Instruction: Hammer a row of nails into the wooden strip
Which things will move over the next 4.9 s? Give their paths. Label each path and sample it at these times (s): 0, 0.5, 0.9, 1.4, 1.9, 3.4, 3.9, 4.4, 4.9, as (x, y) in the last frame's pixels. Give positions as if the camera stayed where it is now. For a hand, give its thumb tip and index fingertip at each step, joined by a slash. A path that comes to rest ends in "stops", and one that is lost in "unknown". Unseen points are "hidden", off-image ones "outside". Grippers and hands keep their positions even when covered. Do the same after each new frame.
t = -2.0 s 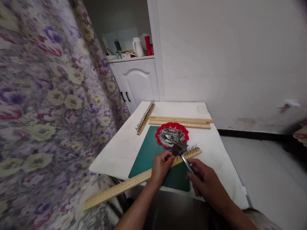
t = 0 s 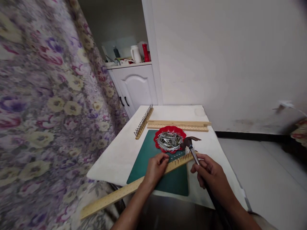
claw hammer: (195, 158) (196, 157) (197, 157) (197, 157) (197, 160) (187, 168) (186, 171) (185, 173) (188, 167)
steel nail: hidden hidden hidden (168, 148) (168, 162) (174, 163) stops
left hand: (167, 159)/(170, 159) (170, 148)/(172, 150) (171, 147)/(172, 150) (168, 149)/(168, 148) (167, 161)/(167, 164) (172, 165)/(174, 166) stops
right hand: (196, 163)/(192, 156) (195, 162)/(192, 155) (196, 162)/(193, 155) (196, 163)/(193, 155) (196, 164)/(193, 157) (189, 177)/(184, 168) (187, 181)/(182, 170) (187, 183)/(181, 172) (189, 175)/(186, 166)

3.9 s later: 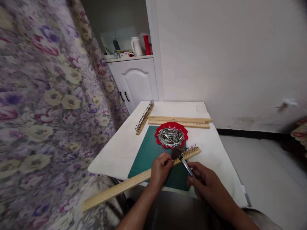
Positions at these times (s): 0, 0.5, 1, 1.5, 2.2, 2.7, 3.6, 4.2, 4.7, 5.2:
claw hammer: (187, 167) (186, 168) (190, 163) (197, 155) (197, 155) (196, 152) (178, 162) (192, 157) (192, 158) (188, 161)
steel nail: hidden hidden hidden hidden hidden hidden (169, 170) (169, 158) stops
left hand: (173, 160)/(174, 164) (173, 160)/(174, 164) (173, 161)/(174, 163) (164, 151)/(166, 153) (169, 143)/(171, 145) (170, 141)/(172, 143) (168, 172)/(169, 173) (168, 157)/(170, 159) stops
right hand: (189, 177)/(183, 166) (188, 179)/(182, 168) (191, 171)/(187, 162) (197, 160)/(194, 153) (196, 159)/(194, 153) (194, 157)/(193, 149) (172, 168)/(175, 157) (189, 161)/(189, 152) (188, 162)/(189, 153) (185, 168)/(184, 158)

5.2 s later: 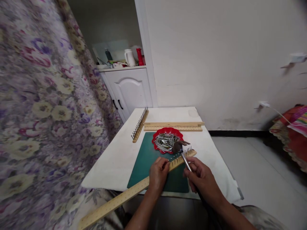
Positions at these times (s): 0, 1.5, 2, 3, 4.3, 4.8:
claw hammer: (187, 163) (184, 164) (194, 158) (197, 153) (192, 158) (193, 158)
long wooden strip with a partial row of nails: (141, 186) (140, 185) (138, 188) (148, 182) stops
left hand: (168, 163)/(170, 166) (168, 164)/(170, 165) (163, 177)/(162, 169) (171, 147)/(173, 148) (181, 166)/(182, 170) (184, 170)/(183, 165)
right hand: (185, 169)/(183, 160) (184, 172)/(181, 162) (193, 163)/(190, 154) (195, 157)/(194, 150) (187, 160)/(188, 153) (189, 160)/(188, 153)

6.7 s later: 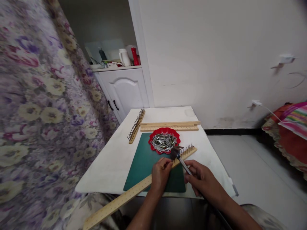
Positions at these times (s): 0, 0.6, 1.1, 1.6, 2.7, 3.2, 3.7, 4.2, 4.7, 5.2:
claw hammer: (186, 167) (184, 170) (188, 164) (191, 157) (197, 154) (188, 158) (187, 161) (189, 158) (188, 159) (186, 161)
steel nail: hidden hidden hidden hidden hidden (180, 162) (180, 166) (167, 161) (169, 161) (170, 161)
left hand: (171, 162)/(173, 165) (171, 164)/(171, 167) (171, 164)/(173, 165) (163, 151)/(165, 152) (166, 147)/(166, 149) (178, 161)/(177, 160) (179, 164)/(177, 163) (167, 161)/(167, 161) stops
right hand: (186, 176)/(181, 166) (186, 181)/(179, 169) (188, 172)/(184, 162) (189, 161)/(187, 155) (193, 156)/(192, 149) (182, 162)/(184, 153) (181, 166)/(182, 155) (185, 162)/(185, 153) (185, 164)/(185, 154) (184, 167)/(183, 157)

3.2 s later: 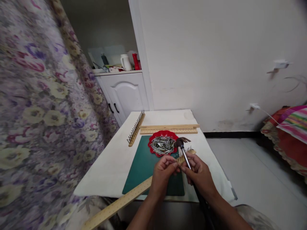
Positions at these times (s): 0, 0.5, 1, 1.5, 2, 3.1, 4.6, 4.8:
claw hammer: (187, 161) (186, 163) (188, 160) (187, 162) (185, 164) (178, 171) (190, 160) (189, 160)
long wooden strip with a partial row of nails: (141, 188) (141, 188) (141, 188) (141, 188) (141, 188) (142, 187) (150, 181) (150, 181)
steel nail: (178, 164) (179, 168) (167, 164) (168, 163) (169, 163) (168, 165) (171, 165) hidden
left hand: (177, 164)/(176, 163) (178, 166)/(177, 166) (167, 163)/(166, 164) (168, 162)/(168, 164) (168, 163)/(169, 164) (168, 164)/(169, 166) (163, 151)/(165, 152) (162, 152)/(164, 153)
right hand: (181, 165)/(183, 155) (180, 168)/(182, 157) (184, 164)/(185, 155) (184, 166)/(184, 157) (183, 170)/(182, 160) (181, 180)/(175, 169) (188, 162)/(187, 157) (187, 163)/(186, 157)

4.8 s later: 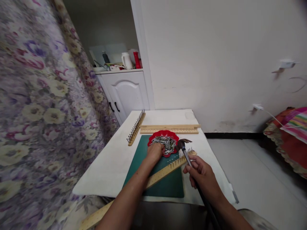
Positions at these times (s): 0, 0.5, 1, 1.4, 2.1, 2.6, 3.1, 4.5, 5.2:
claw hammer: (189, 162) (189, 162) (190, 162) (189, 163) (188, 166) (181, 176) (180, 175) (189, 161) (187, 162)
steel nail: hidden hidden (159, 146) (164, 165) (169, 166) (168, 169) (169, 168) (168, 167) hidden
left hand: (162, 152)/(163, 153) (163, 147)/(164, 149) (160, 147)/(160, 145) (164, 164)/(164, 165) (168, 168)/(170, 170) (168, 167)/(169, 173) (167, 168)/(168, 174) (160, 164)/(162, 164) (162, 153)/(163, 154)
right hand: (187, 165)/(186, 158) (187, 165)/(185, 159) (187, 165)/(186, 159) (187, 166)/(185, 160) (186, 170)/(184, 162) (183, 186)/(176, 174) (183, 186)/(176, 174) (188, 165)/(186, 159) (185, 165)/(184, 161)

